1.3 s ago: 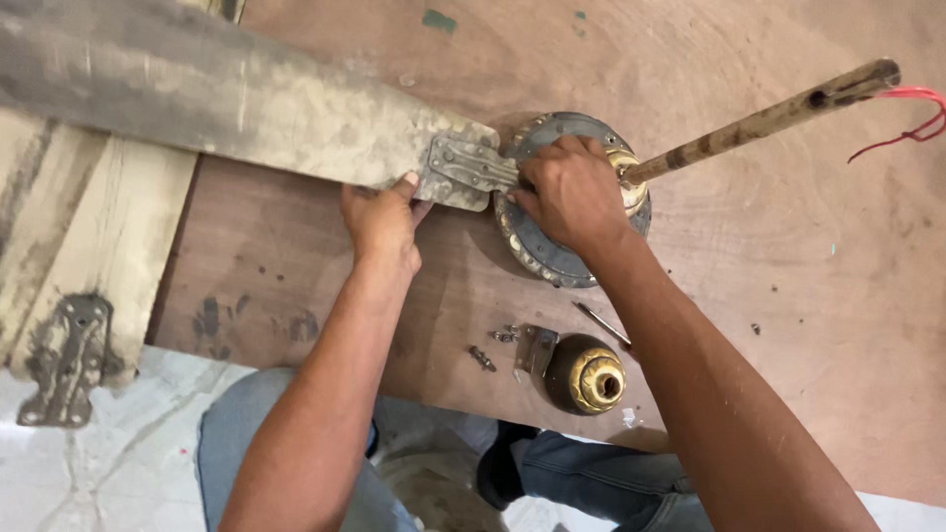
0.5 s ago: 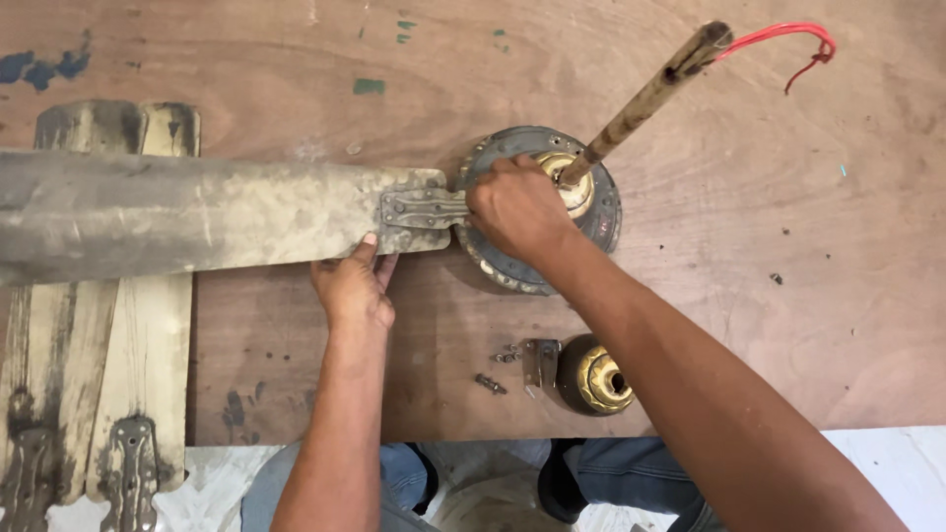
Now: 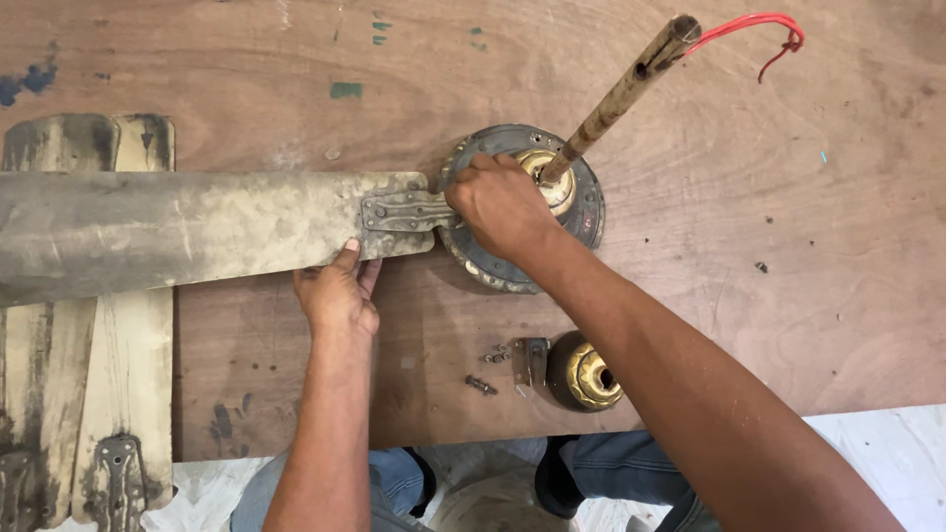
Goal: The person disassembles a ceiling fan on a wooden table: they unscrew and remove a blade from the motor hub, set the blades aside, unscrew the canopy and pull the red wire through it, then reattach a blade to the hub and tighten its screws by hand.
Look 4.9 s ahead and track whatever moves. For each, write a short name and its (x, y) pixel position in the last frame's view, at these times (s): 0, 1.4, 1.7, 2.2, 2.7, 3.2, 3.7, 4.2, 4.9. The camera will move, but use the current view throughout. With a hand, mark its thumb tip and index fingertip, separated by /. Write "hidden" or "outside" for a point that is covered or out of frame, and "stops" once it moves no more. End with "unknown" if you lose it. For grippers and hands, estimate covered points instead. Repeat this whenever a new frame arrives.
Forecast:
right hand: (474, 208)/(463, 207) (467, 214)/(468, 218) (457, 233)/(469, 218) (458, 226)/(464, 212) (456, 227)/(466, 215) (468, 217)/(463, 214) (479, 212)/(471, 220) (451, 209)/(428, 182) (514, 371)/(511, 359)

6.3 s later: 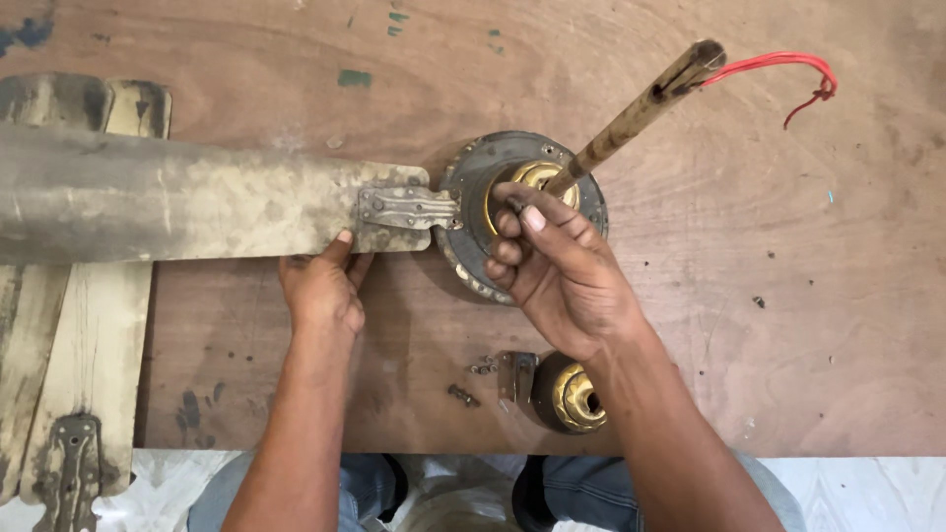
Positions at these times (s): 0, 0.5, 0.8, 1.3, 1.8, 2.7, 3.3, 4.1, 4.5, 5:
small metal screw: (516, 204) (479, 349) (471, 365) (469, 363) hidden hidden hidden hidden hidden hidden
right hand: (533, 220)/(506, 199) (487, 356)/(481, 341) (477, 370)/(474, 358) (476, 373)/(470, 354) (468, 257)/(468, 249) (443, 202)/(452, 194) (447, 198)/(451, 189) (446, 205)/(455, 194) (449, 203)/(453, 192) (460, 195)/(450, 190)

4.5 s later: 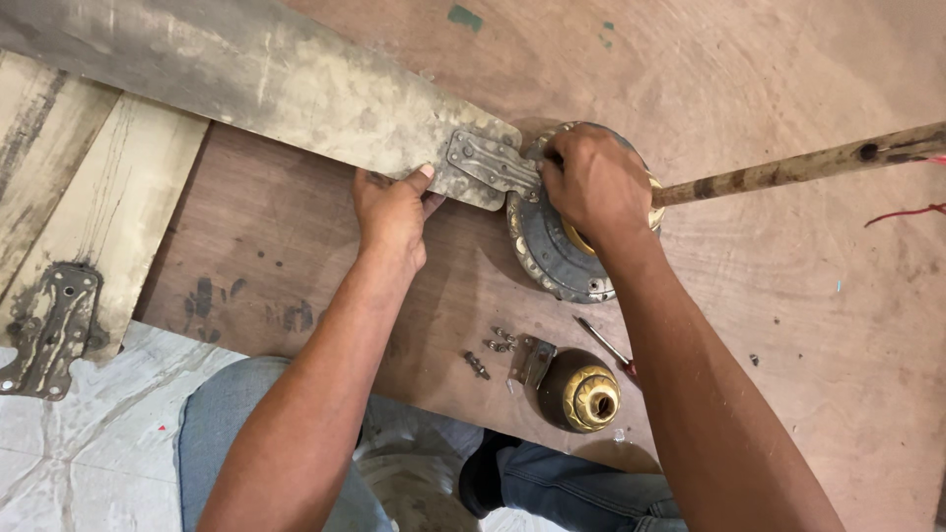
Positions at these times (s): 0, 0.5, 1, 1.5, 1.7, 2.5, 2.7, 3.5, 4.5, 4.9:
worn metal fan blade: (266, 68) (269, 68) (264, 61) (259, 52) (258, 54) (264, 53) (263, 53) (263, 50) (273, 45) (271, 52)
small metal screw: hidden hidden hidden hidden hidden hidden hidden hidden (637, 175) (667, 162)
right hand: (547, 169)/(553, 159) (561, 165)/(550, 156) (574, 165)/(552, 151) (574, 164)/(553, 153) (568, 174)/(560, 156) (563, 168)/(556, 158) (566, 167)/(560, 161) (572, 169)/(551, 164) (651, 190)/(635, 163) (674, 172)/(667, 143)

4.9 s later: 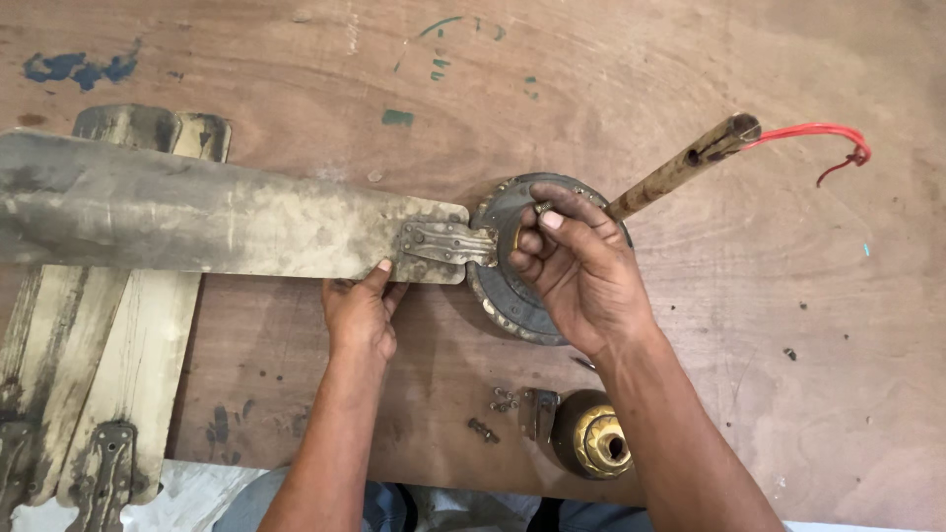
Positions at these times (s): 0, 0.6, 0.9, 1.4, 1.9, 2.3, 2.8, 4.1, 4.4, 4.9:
worn metal fan blade: (222, 217) (226, 217) (223, 215) (28, 93) (127, 218) (175, 292) (145, 313) stops
small metal screw: (542, 208) (525, 219) (532, 215) (571, 332) (529, 359) (526, 362) (531, 359) (547, 378) (549, 377) hidden
left hand: (386, 265)/(353, 244) (386, 264)/(357, 241) (385, 262)/(352, 243) (210, 221)/(133, 163) (62, 349)/(36, 312) (108, 387)/(102, 341) (249, 334)/(237, 296) (470, 386)/(467, 372) (473, 387)/(467, 372) (460, 398)/(458, 371)
right hand: (550, 216)/(537, 192) (527, 232)/(530, 205) (544, 224)/(530, 211) (585, 342)/(574, 330) (538, 371)/(526, 357) (536, 371)/(524, 360) (540, 370)/(535, 347) (551, 393)/(548, 366) (553, 391)/(549, 362) (604, 375)/(603, 351)

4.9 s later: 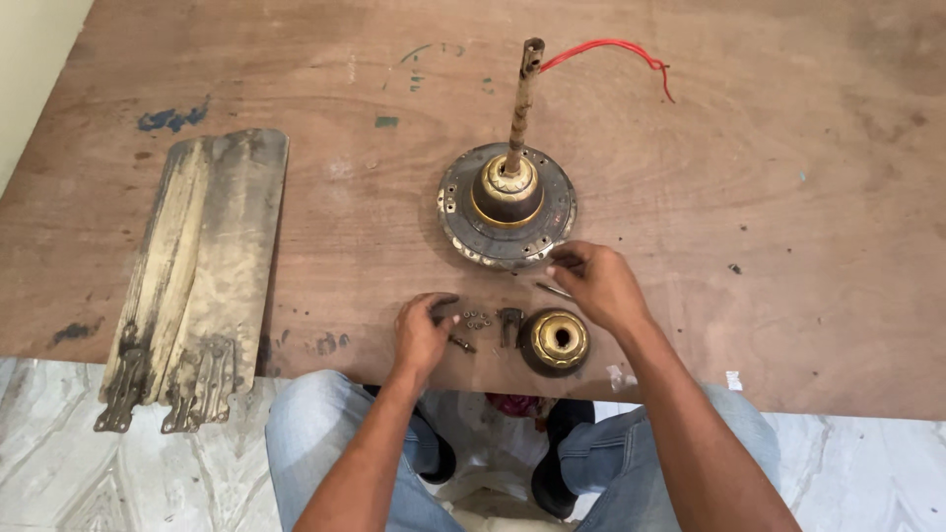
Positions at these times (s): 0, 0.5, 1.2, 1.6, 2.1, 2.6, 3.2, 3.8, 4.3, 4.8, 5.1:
red wire: (621, 43) (621, 43) (621, 43) (621, 43) (621, 43) (621, 43) outside outside outside outside outside
left hand: (454, 317)/(451, 296) (450, 328)/(445, 312) (307, 301)/(310, 286) (415, 342)/(409, 326) (461, 375)/(448, 342) (516, 222)/(470, 154) outside/(548, 11) outside/(541, 27) (568, 8)/(529, 16) (537, 116)/(466, 55) (525, 208)/(483, 143)
right hand: (547, 268)/(550, 253) (580, 315)/(581, 305) (617, 347)/(612, 338) (589, 387)/(592, 379) (572, 381)/(591, 346) (565, 325)/(576, 292) (544, 316)/(550, 294) (543, 315)/(549, 299) stops

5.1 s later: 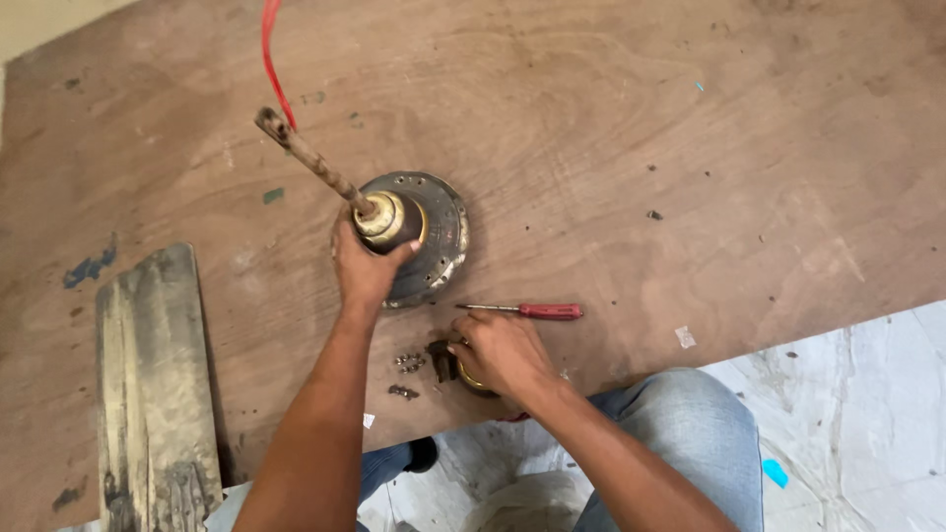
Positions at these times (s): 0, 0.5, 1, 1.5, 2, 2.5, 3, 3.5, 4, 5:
brown and gold canopy: (389, 220) (371, 196) (337, 176) (391, 221) (391, 224) (393, 223) (373, 201) (342, 170) (340, 173) (347, 197)
red wire: (268, 52) (268, 52) (268, 52) (268, 52) (268, 52) (268, 52) (268, 52) (268, 52) (268, 52) (232, 77)
left hand: (417, 244)/(354, 201) (405, 216)/(333, 189) (372, 199)/(308, 157) (409, 255)/(355, 205) (409, 246)/(348, 214) (420, 250)/(353, 211) (407, 221)/(325, 185) (384, 191)/(297, 146) (383, 195)/(314, 143) (361, 216)/(316, 151)
right hand: (455, 350)/(459, 333) (456, 347)/(464, 332) (457, 349)/(462, 331) (458, 351)/(462, 336) (459, 350)/(460, 334) (457, 351)/(464, 337) (459, 354)/(465, 337) (461, 348)/(467, 332) (466, 345)/(468, 323) (303, 119)/(308, 115)

